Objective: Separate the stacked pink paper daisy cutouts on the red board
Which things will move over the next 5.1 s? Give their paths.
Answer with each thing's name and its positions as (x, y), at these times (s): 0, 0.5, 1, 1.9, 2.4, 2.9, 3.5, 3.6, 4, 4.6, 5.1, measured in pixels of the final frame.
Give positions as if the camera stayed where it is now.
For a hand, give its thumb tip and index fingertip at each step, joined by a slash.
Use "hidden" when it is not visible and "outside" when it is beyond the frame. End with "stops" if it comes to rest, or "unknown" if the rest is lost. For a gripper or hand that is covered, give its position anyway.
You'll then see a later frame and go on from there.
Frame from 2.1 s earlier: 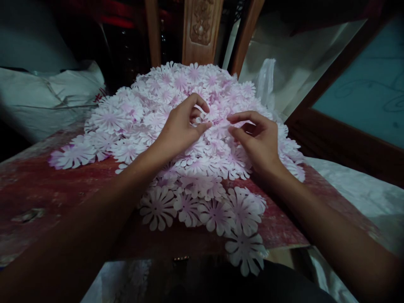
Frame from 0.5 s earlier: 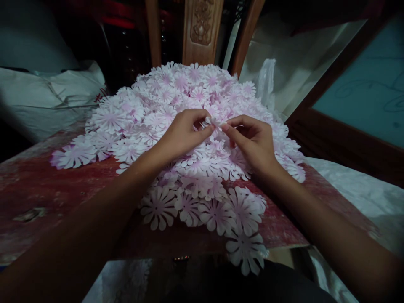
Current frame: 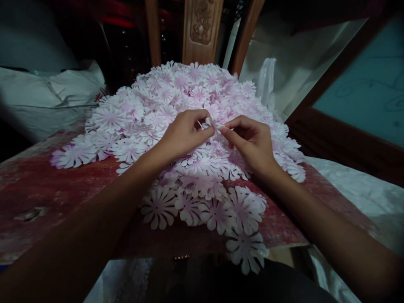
left hand: (215, 129)/(212, 133) (213, 132)/(210, 134) (214, 132)/(213, 135) (219, 131)/(214, 136) (218, 131)/(214, 136) (215, 134)/(212, 135) (214, 137)/(212, 137) (214, 137)/(212, 138) (214, 139)/(212, 139) stops
right hand: (222, 129)/(222, 132) (219, 132)/(221, 135) (223, 129)/(224, 132) (219, 130)/(220, 127) (222, 129)/(221, 127) (218, 133)/(217, 132) (218, 135)/(216, 134) (217, 135)/(216, 134) (218, 136)/(217, 136) stops

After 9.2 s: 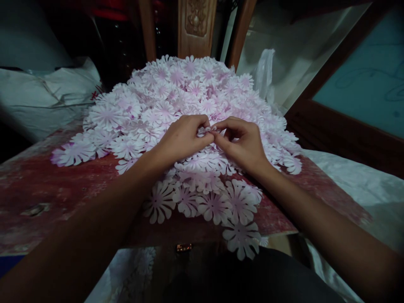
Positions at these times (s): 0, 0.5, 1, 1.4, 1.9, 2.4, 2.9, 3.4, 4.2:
left hand: (210, 136)/(210, 135) (212, 135)/(211, 134) (212, 134)/(211, 134) (212, 132)/(212, 133) (213, 128)/(208, 132) stops

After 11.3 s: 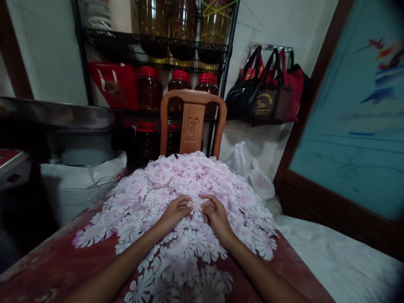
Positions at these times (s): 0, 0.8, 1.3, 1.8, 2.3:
left hand: (196, 207)/(192, 203) (197, 210)/(194, 213) (195, 210)/(190, 214) (198, 209)/(194, 211) (192, 203)/(193, 200)
right hand: (203, 206)/(202, 199) (199, 208)/(199, 209) (199, 208)/(200, 210) (204, 204)/(205, 206) (209, 201)/(210, 191)

